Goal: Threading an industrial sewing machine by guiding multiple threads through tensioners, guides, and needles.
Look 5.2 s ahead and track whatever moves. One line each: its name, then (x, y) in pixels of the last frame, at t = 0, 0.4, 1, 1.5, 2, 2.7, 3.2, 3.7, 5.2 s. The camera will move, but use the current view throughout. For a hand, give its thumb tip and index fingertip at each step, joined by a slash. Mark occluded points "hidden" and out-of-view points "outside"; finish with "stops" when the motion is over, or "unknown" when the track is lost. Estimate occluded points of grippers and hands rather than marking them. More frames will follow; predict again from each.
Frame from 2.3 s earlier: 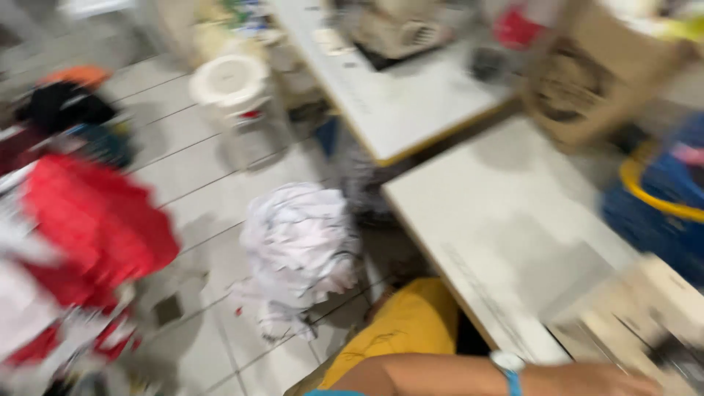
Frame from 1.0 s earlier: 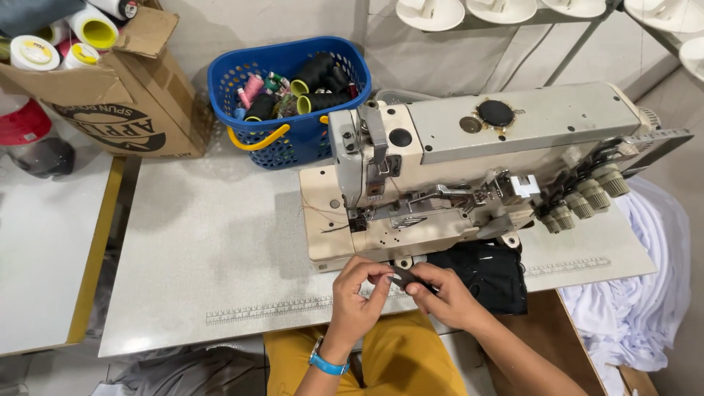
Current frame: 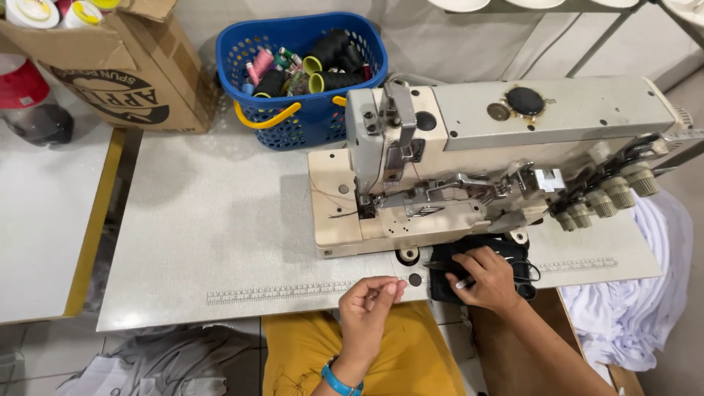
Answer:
metal tweezers: (463, 283) (475, 300) (444, 316) (432, 306) (425, 278) (410, 226) stops
thin reddish sewing thread: (396, 282) (390, 282) (389, 278) (391, 277) (378, 257) (373, 219) stops
left hand: (394, 287)/(397, 281) (385, 287)/(387, 284) (374, 274)/(384, 276) (375, 271)/(383, 277) (352, 269)/(355, 257) (282, 258)/(282, 255) stops
right hand: (448, 272)/(455, 259) (483, 283)/(461, 269) (415, 308)/(420, 311) (401, 296)/(404, 300) (402, 268)/(413, 278) (393, 216)/(407, 215) (395, 215)/(405, 219) (395, 215)/(404, 220) (393, 214)/(394, 219)

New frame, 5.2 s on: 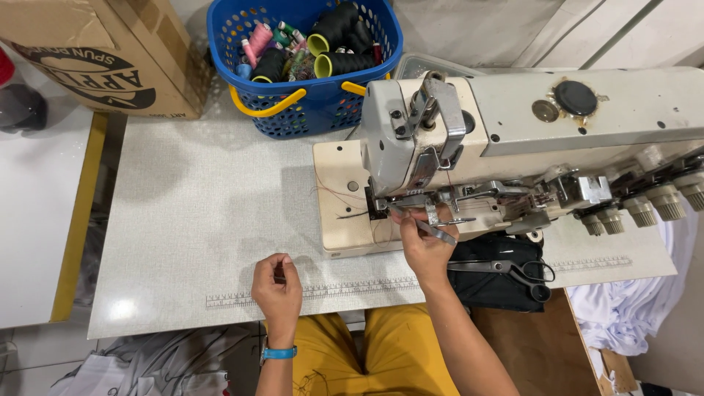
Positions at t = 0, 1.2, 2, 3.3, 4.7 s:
right hand: (405, 215)/(407, 221) (407, 213)/(429, 214) stops

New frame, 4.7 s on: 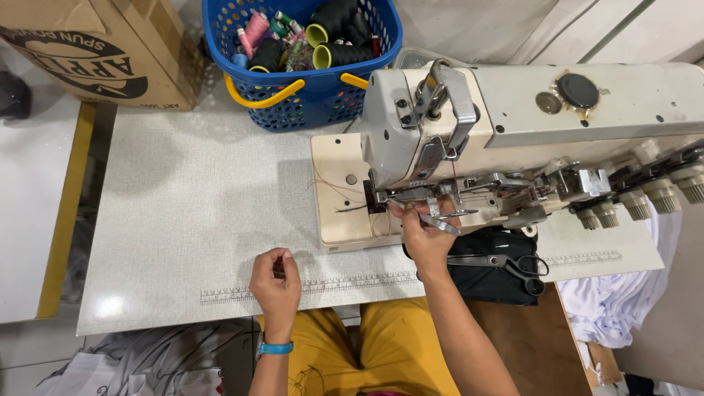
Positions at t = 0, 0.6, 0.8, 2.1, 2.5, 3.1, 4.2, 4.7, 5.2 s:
left hand: (286, 255)/(287, 254) (286, 255)/(288, 254) (286, 255)/(287, 254) (286, 255)/(287, 255) (286, 255)/(287, 254) (286, 255)/(287, 254) (337, 225)/(337, 214) (368, 201)/(364, 204) (367, 199)/(364, 203)
right hand: (407, 207)/(429, 209) (407, 207)/(425, 213) (407, 208)/(426, 210) (407, 206)/(421, 215) (405, 208)/(418, 216) (403, 210)/(412, 218) (399, 209)/(409, 215) stops

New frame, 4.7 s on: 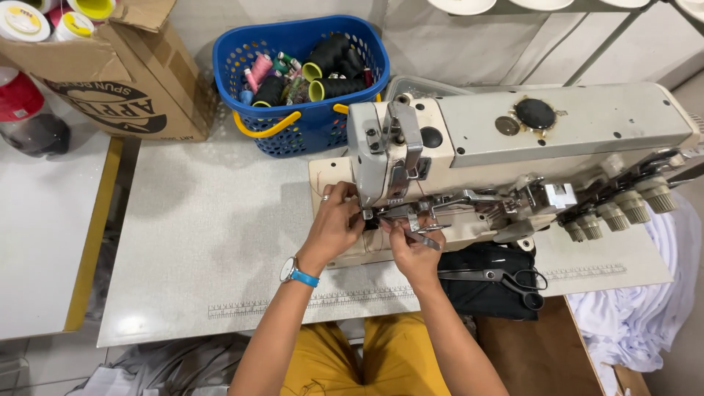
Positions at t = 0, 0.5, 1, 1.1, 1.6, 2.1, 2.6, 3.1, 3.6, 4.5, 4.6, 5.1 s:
thin reddish sewing thread: (372, 223) (363, 223) (341, 213) (340, 212) (329, 221) (350, 223) (354, 220) (334, 207) (349, 218) (328, 213) stops
left hand: (361, 219)/(358, 221) (361, 217)/(358, 221) (331, 197)/(333, 191) (324, 198)/(326, 194) (319, 212)/(330, 199) (361, 216)/(359, 223) (361, 214)/(356, 221) (339, 195)/(343, 191) (362, 216)/(358, 221) (315, 185)/(320, 183) (309, 186)/(313, 181) (320, 184)/(323, 182)
right hand: (387, 225)/(396, 228) (387, 225)/(395, 229) (393, 224)/(403, 229) (391, 224)/(402, 228) (387, 224)/(397, 227) (388, 227)/(398, 230) (391, 225)/(401, 230) (393, 227)/(402, 228) (391, 225)/(400, 228) (393, 227)/(406, 230) (393, 229)/(407, 233) (393, 238)/(407, 241)

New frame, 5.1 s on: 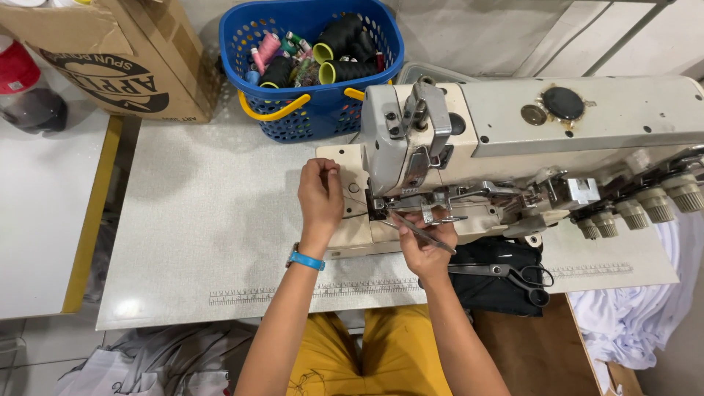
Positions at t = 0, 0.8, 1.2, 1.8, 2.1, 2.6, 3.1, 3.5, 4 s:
metal tweezers: (421, 232) (430, 234) (430, 230) (426, 230) (422, 233) (426, 259) (428, 269) (478, 277) (480, 309)
thin reddish sewing thread: hidden hidden hidden hidden hidden (398, 235) (394, 238) (418, 273) (419, 283)
left hand: (329, 169)/(333, 168) (376, 214)/(367, 195) (375, 229)/(376, 229) (375, 236)/(369, 237) (378, 250)/(373, 252) (330, 231)/(323, 211) (383, 237)/(385, 239) (402, 286)/(404, 284) (390, 283)/(392, 280)
right hand: (403, 228)/(417, 232) (405, 225)/(420, 227) (413, 218)/(424, 226) (407, 215)/(418, 223) (405, 221)/(416, 228) (415, 255)/(420, 257) (411, 265)/(421, 268) (448, 270)/(461, 267) (445, 302)/(458, 292)

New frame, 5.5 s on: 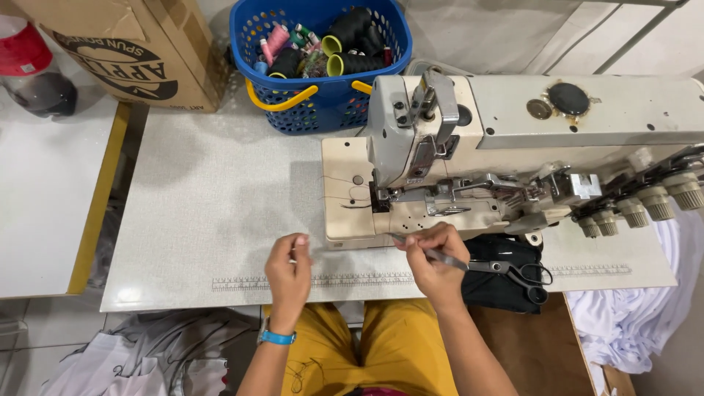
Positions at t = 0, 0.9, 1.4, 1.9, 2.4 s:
metal tweezers: (431, 252) (427, 219) stops
thin reddish sewing thread: (385, 233) (384, 214) stops
right hand: (408, 236)/(422, 249) (409, 207)/(431, 208) stops

